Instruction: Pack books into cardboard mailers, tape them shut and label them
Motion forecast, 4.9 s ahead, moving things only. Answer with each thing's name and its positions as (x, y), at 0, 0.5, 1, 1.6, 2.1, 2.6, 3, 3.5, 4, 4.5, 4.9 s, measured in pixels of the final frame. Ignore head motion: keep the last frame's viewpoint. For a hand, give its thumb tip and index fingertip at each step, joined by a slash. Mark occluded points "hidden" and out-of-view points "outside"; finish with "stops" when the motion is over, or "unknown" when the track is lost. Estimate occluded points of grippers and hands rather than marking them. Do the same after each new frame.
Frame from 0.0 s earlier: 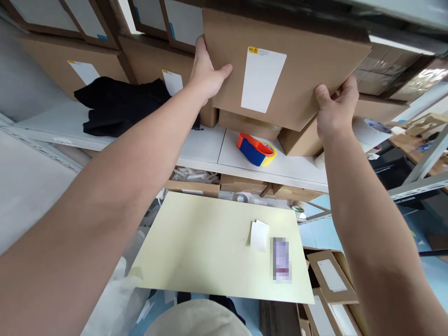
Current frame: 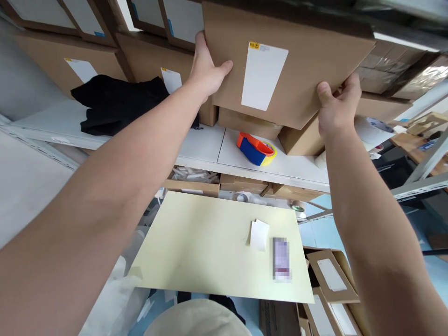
brown cardboard box with white label: (279, 69) (276, 60) (276, 51) (274, 48) (264, 111) stops
right hand: (319, 78)/(335, 58) (318, 77)/(348, 39) unknown

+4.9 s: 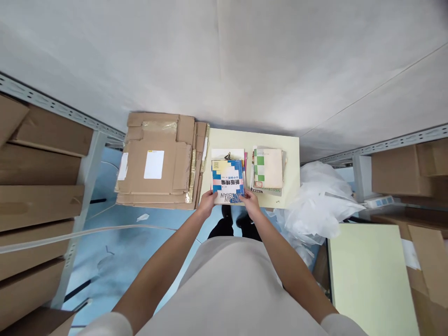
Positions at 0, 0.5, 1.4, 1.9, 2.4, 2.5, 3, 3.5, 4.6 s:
blue, white and yellow textbook: (228, 181) (250, 192) outside outside outside outside outside outside outside
left hand: (220, 189)/(220, 192) (241, 198)/(232, 190) outside/(378, 318) outside/(388, 323) (423, 333)/(401, 313) outside/(409, 317) outside outside outside
right hand: (239, 195)/(241, 189) (260, 208)/(260, 198) outside outside outside outside outside outside outside

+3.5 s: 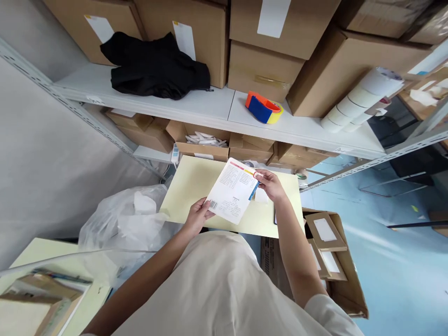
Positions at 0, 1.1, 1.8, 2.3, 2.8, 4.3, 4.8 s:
blue, white and yellow textbook: (232, 190) (232, 191) (228, 193) (217, 185) (200, 183) (191, 171) (190, 171)
left hand: (212, 201)/(213, 199) (211, 206)/(213, 206) (206, 195)/(209, 194) (195, 190)/(199, 188) (179, 190)/(183, 183) (186, 179)/(187, 175) (262, 116)/(256, 112)
right hand: (256, 176)/(255, 173) (250, 170)/(251, 170) (249, 178)/(246, 172) (227, 192)/(226, 191) (208, 187)/(206, 186) (210, 191)/(212, 190) (290, 107)/(289, 108)

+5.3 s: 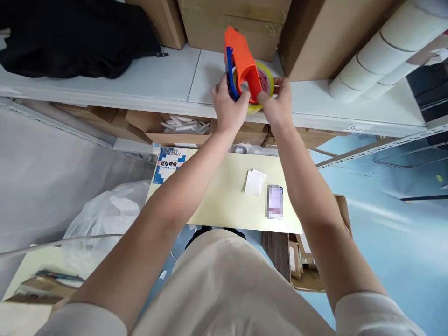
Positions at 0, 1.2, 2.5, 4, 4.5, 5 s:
orange and blue tape dispenser: (245, 71) (236, 195) stops
white foam wrapping sheet: hidden hidden hidden hidden (104, 237) (87, 253)
left hand: (236, 87)/(230, 70) (233, 205)/(227, 194) (95, 321)/(104, 310) outside (102, 264)/(107, 255) (75, 267)/(79, 262)
right hand: (263, 85)/(265, 77) (239, 206)/(246, 200) (155, 264)/(151, 257) outside (124, 238)/(120, 217) (91, 243)/(96, 242)

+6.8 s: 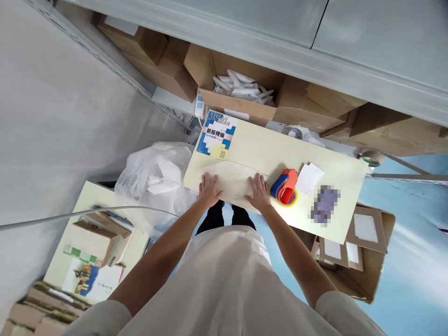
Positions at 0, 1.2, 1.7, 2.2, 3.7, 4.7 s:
blue, white and yellow textbook: (216, 135) (237, 145) (249, 184) (246, 182) (243, 186) (232, 180)
white foam wrapping sheet: (233, 182) (219, 182) (219, 182) (219, 182) (233, 190) (230, 187)
left hand: (222, 191)/(217, 176) (211, 155)/(214, 151) (236, 190)/(234, 184) (230, 194)/(234, 183) (237, 187)/(241, 182) (218, 191)/(221, 180)
right hand: (245, 195)/(249, 178) (246, 169)/(257, 154) unknown

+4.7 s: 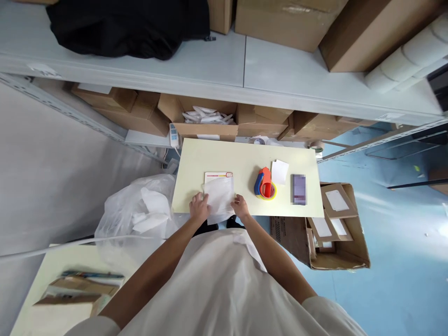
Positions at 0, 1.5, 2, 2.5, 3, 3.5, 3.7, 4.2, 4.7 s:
blue, white and yellow textbook: (218, 191) (226, 192) (220, 188) (216, 193) (208, 175) (200, 158) stops
white foam wrapping sheet: (219, 198) (225, 195) (219, 186) (215, 195) (205, 177) (196, 160) stops
left hand: (208, 205)/(209, 195) (216, 199)/(215, 191) (213, 188)/(217, 191) (205, 197)/(203, 198) unknown
right hand: (232, 203)/(235, 195) (237, 200)/(238, 193) (217, 204)/(217, 193) (224, 207)/(226, 197) unknown

